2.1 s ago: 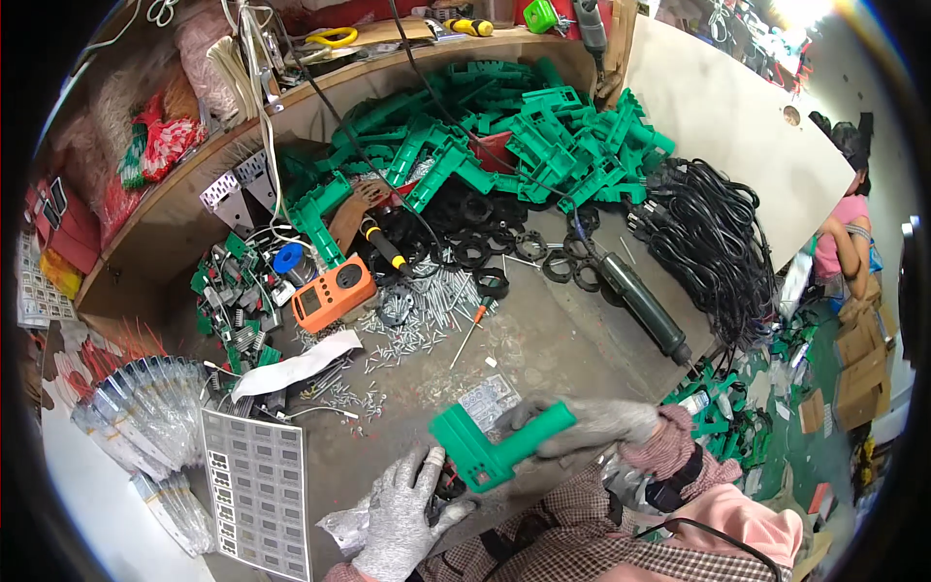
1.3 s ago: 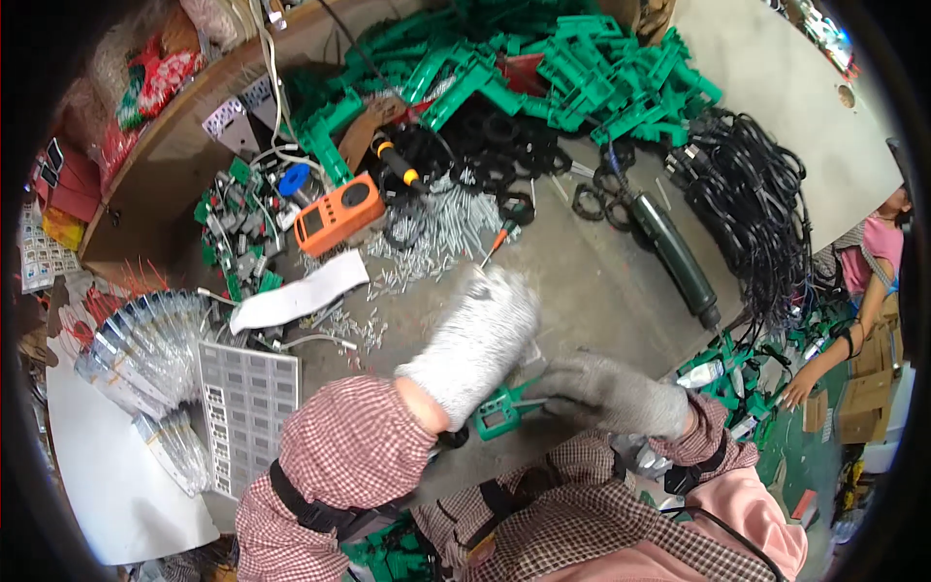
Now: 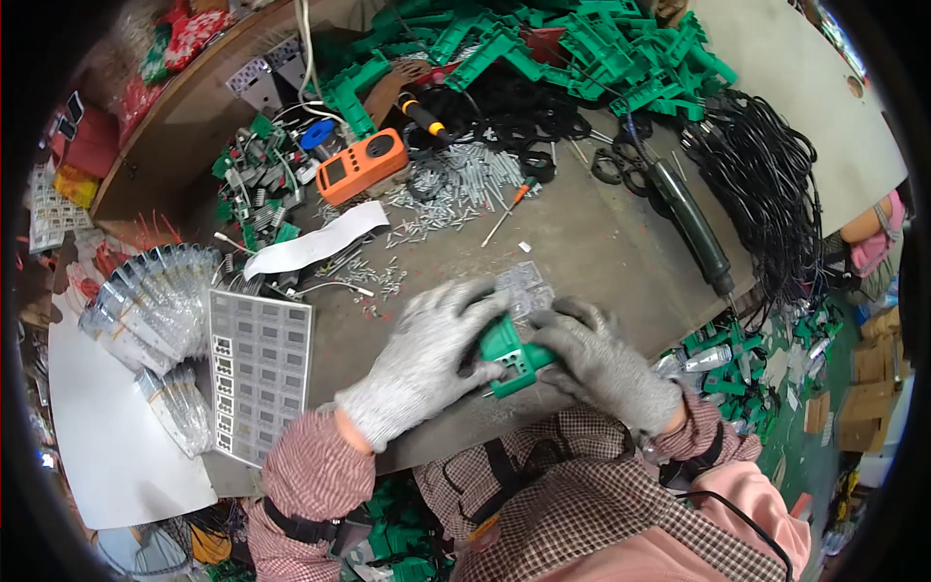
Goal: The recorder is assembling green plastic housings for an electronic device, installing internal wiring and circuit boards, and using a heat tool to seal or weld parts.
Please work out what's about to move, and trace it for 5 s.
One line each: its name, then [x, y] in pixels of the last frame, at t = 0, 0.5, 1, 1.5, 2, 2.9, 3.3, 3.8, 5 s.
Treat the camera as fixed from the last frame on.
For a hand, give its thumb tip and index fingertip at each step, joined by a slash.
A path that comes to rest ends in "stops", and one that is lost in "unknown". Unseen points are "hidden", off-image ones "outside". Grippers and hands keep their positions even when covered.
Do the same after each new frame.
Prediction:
green plastic housing half: [512, 355] [506, 326] [478, 337] [478, 341] [468, 339] [473, 346] [463, 338] [468, 334] [495, 344]
dark green electric screwdriver: [691, 223] [691, 223] [691, 223] [685, 185] [605, 264] [584, 264] [609, 293] [611, 289] [650, 177]
left hand: [492, 383]/[503, 304] [468, 401]/[441, 342] [479, 402]/[442, 347] [469, 407]/[432, 357] [466, 402]/[428, 353] [472, 409]/[439, 357] [426, 419]/[449, 389] [432, 416]/[452, 384] [239, 219]/[214, 191]
right hand: [541, 388]/[524, 359] [539, 356]/[539, 320] [507, 359]/[482, 312] [685, 213]/[701, 188] [658, 222]/[634, 213] [649, 201]/[613, 193] [679, 249]/[646, 235] [676, 245]/[641, 234] [644, 215]/[644, 167]

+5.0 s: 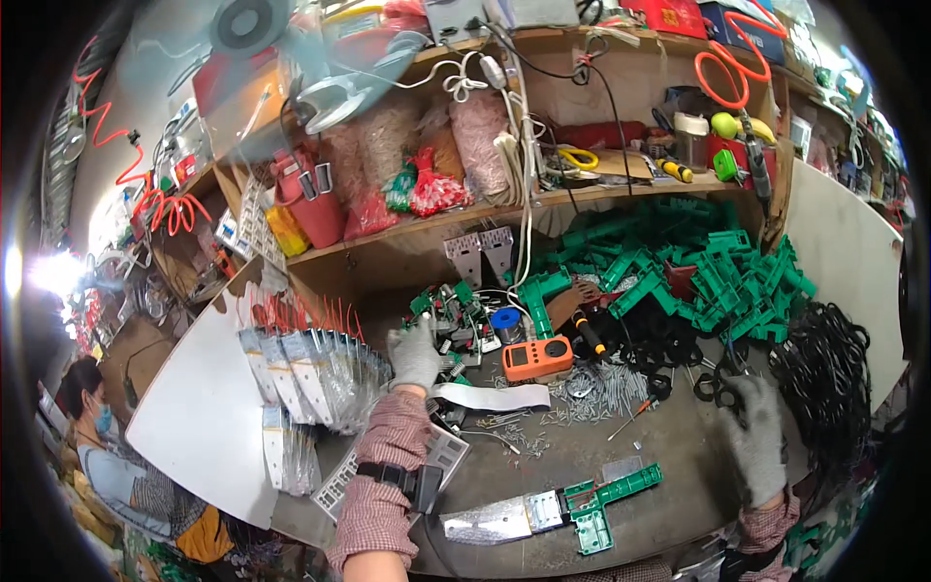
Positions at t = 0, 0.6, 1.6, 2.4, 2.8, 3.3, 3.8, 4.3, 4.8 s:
green plastic housing half: [599, 503] [615, 494] [604, 511] [591, 538] [591, 547] stops
plastic-wrapped heating element with red wires: [503, 521] [534, 517] hidden [496, 531] [506, 545] stops
dark green electric screwdriver: [742, 396] [764, 411] stops
small circuit board with heat sink and white wires: [423, 316] [613, 511] [640, 489] hidden hidden hidden hidden hidden hidden
left hand: [435, 346]/[424, 315] [582, 525]/[588, 465] [585, 531]/[602, 483] [557, 520]/[534, 458] [543, 544]/[532, 484] [537, 541]/[536, 487] stops
right hand: [729, 425]/[735, 389] [601, 524]/[600, 487] [654, 500]/[647, 486] [604, 509]/[594, 496] [592, 509]/[581, 493] stops

